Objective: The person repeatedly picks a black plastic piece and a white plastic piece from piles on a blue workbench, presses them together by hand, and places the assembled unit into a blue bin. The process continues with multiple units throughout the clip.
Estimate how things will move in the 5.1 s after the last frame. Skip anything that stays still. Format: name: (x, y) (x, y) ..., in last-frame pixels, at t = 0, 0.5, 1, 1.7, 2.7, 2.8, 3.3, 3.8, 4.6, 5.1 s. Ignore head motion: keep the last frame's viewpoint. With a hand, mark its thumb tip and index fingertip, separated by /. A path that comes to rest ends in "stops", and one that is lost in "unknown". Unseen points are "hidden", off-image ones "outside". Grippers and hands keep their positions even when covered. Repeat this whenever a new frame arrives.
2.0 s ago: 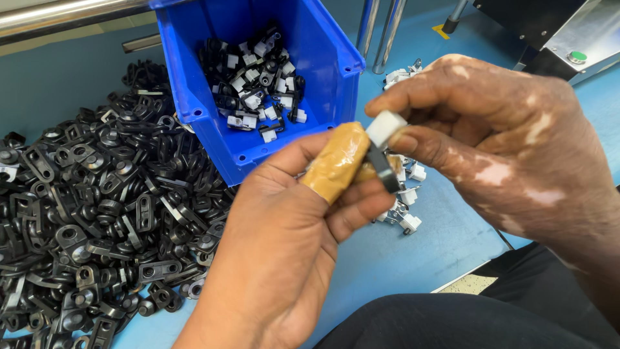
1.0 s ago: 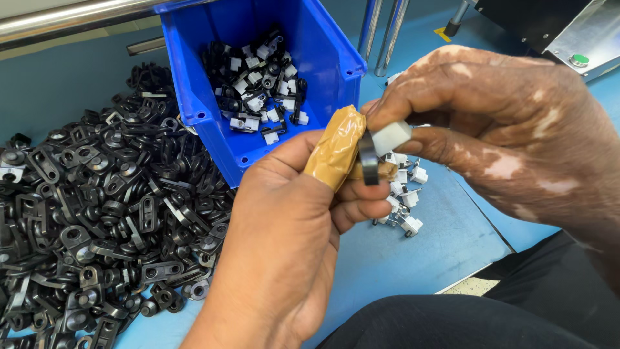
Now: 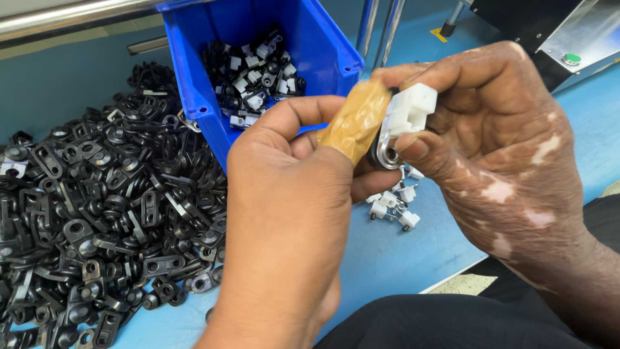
black oval plastic piece: (382, 147) (393, 146) (380, 152) (314, 202) (501, 56) (521, 57) (552, 57) (444, 57) (460, 64) (540, 53)
white plastic block with metal tab: (411, 109) (416, 125) (420, 117) hidden (537, 56) (561, 50) (591, 57) (483, 58) (470, 80) (547, 73)
left hand: (355, 137)/(366, 110) (368, 162)/(367, 119) (358, 146)/(354, 119) (289, 225)/(256, 191) (491, 70)/(458, 56) (507, 63)/(484, 50) (534, 48)/(512, 50) (416, 50)/(413, 60) (427, 62)/(423, 65) (499, 46)/(494, 57)
right hand: (409, 146)/(430, 87) (416, 158)/(444, 107) (418, 159)/(443, 125) unknown

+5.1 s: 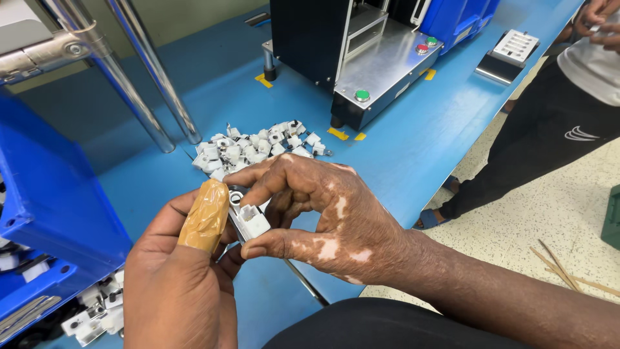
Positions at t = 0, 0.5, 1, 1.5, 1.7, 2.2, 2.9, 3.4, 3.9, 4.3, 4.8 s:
black oval plastic piece: (238, 206) (208, 241) (158, 322) outside outside outside outside outside hidden hidden hidden
white plastic block with metal tab: (252, 222) (223, 257) (163, 346) outside outside outside outside outside hidden hidden hidden
left hand: (211, 196)/(223, 197) (180, 238)/(189, 232) (140, 320)/(121, 292) outside outside outside outside outside outside outside outside
right hand: (251, 257)/(252, 207) (221, 295)/(221, 239) outside/(158, 319) outside outside outside outside outside outside outside/(150, 325) outside/(165, 324)

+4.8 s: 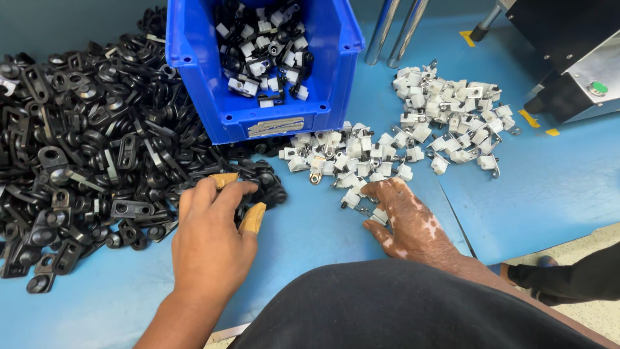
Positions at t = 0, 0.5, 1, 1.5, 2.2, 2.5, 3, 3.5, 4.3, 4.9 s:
black oval plastic piece: hidden hidden hidden hidden hidden (276, 154) (327, 204) (314, 184) (340, 175) (340, 191)
white plastic block with metal tab: (380, 216) (383, 204) (390, 211) (385, 215) (379, 217) (386, 218) (372, 181) (355, 186) (425, 144) (429, 152)
left hand: (250, 227)/(251, 191) (293, 182)/(281, 153) (315, 198)/(310, 176) (287, 185)/(279, 166) (273, 187)/(284, 162) (271, 187)/(279, 146) (302, 216)/(320, 188) (292, 168)/(312, 175) (319, 167)/(336, 161) (321, 182)/(338, 181)
right hand: (366, 227)/(366, 195) (378, 215)/(376, 202) (383, 219)/(384, 208) (382, 222)/(384, 217) (383, 215)/(381, 208) (393, 210)/(376, 206) (370, 178)/(362, 163) (346, 196)/(341, 176) (401, 160)/(392, 139) (400, 165)/(392, 142)

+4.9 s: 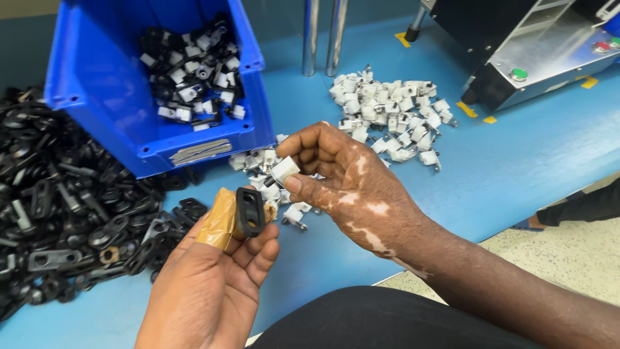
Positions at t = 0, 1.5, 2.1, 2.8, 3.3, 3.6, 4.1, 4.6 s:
black oval plastic piece: (250, 211) (149, 245) (144, 237) (119, 193) (114, 161) (113, 167) (130, 172) (132, 117)
white plastic block with metal tab: (285, 172) (156, 237) (134, 196) (111, 176) (122, 117) (121, 135) (126, 131) (158, 99)
left hand: (226, 206)/(249, 201) (120, 252)/(150, 237) (118, 247)/(95, 205) (103, 206)/(94, 156) (90, 115)/(85, 81) (95, 125)/(77, 72) (114, 137)/(118, 101) (91, 130)/(86, 109)
right hand: (283, 183)/(284, 159) (172, 246)/(144, 225) (131, 216)/(136, 195) (123, 213)/(124, 151) (110, 171)/(156, 91) (105, 167)/(154, 107) (118, 167)/(165, 111) (129, 138)/(179, 90)

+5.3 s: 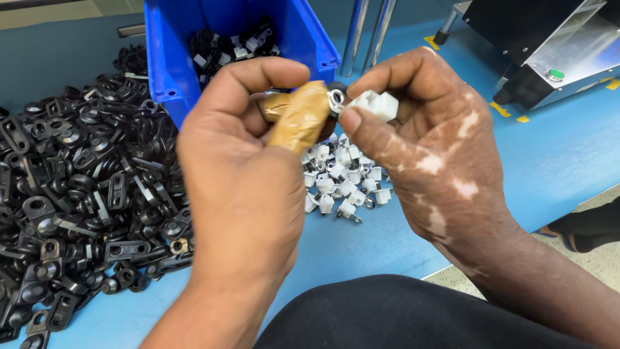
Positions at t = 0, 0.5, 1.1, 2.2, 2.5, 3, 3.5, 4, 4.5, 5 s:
black oval plastic piece: (338, 99) (334, 98) (343, 129) (297, 41) hidden hidden hidden hidden hidden hidden
white plastic block with metal tab: (374, 107) (332, 130) (339, 162) (285, 38) hidden hidden hidden hidden hidden hidden
black oval plastic piece: hidden hidden hidden hidden (274, 176) (294, 177) (310, 187) (316, 182) (327, 186) (331, 166)
white plastic block with metal tab: hidden hidden hidden hidden hidden (326, 192) (351, 174) (351, 176) (366, 157) (362, 147)
left hand: (321, 100)/(303, 63) (298, 118)/(292, 101) (330, 131)/(311, 94) (290, 203)/(276, 185) (282, 194)/(271, 180) (291, 199)/(292, 174) (292, 172)/(308, 169) (297, 174)/(306, 162) (311, 201)/(320, 169) (307, 161)/(330, 164)
right hand: (334, 112)/(349, 82) (329, 166)/(353, 120) (322, 195)/(352, 136) (325, 121)/(330, 80) (328, 216)/(325, 186) (331, 187)/(337, 186) (362, 159)/(357, 164) (362, 161)/(353, 163) (376, 147)/(359, 146) (366, 157)/(359, 140)

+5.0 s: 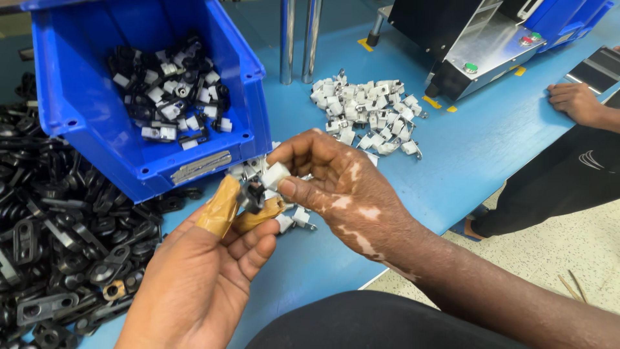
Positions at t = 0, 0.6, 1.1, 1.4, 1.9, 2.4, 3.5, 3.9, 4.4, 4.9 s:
black oval plastic piece: (252, 196) (246, 193) (274, 180) (274, 168) (276, 160) (274, 156) (235, 147) (188, 180) (179, 184) (146, 248)
white plastic block with metal tab: (275, 176) (267, 183) (272, 157) (277, 143) (280, 139) (279, 135) (234, 117) (166, 145) (180, 158) (134, 216)
left hand: (223, 195)/(252, 192) (224, 182)/(257, 185) (258, 179)/(252, 151) (267, 190)/(256, 141) (272, 175)/(255, 133) (271, 169)/(259, 127) (194, 162)/(202, 106) (149, 183)/(142, 132) (165, 187)/(156, 147) (119, 228)/(123, 220)
right hand: (278, 188)/(273, 167) (278, 195)/(263, 174) (275, 166)/(271, 149) (276, 149)/(274, 136) (402, 50)/(423, 12) (469, 59)/(489, 48) (271, 131)/(269, 113) (177, 167)/(179, 136) (199, 191)/(185, 133) (144, 251)/(120, 191)

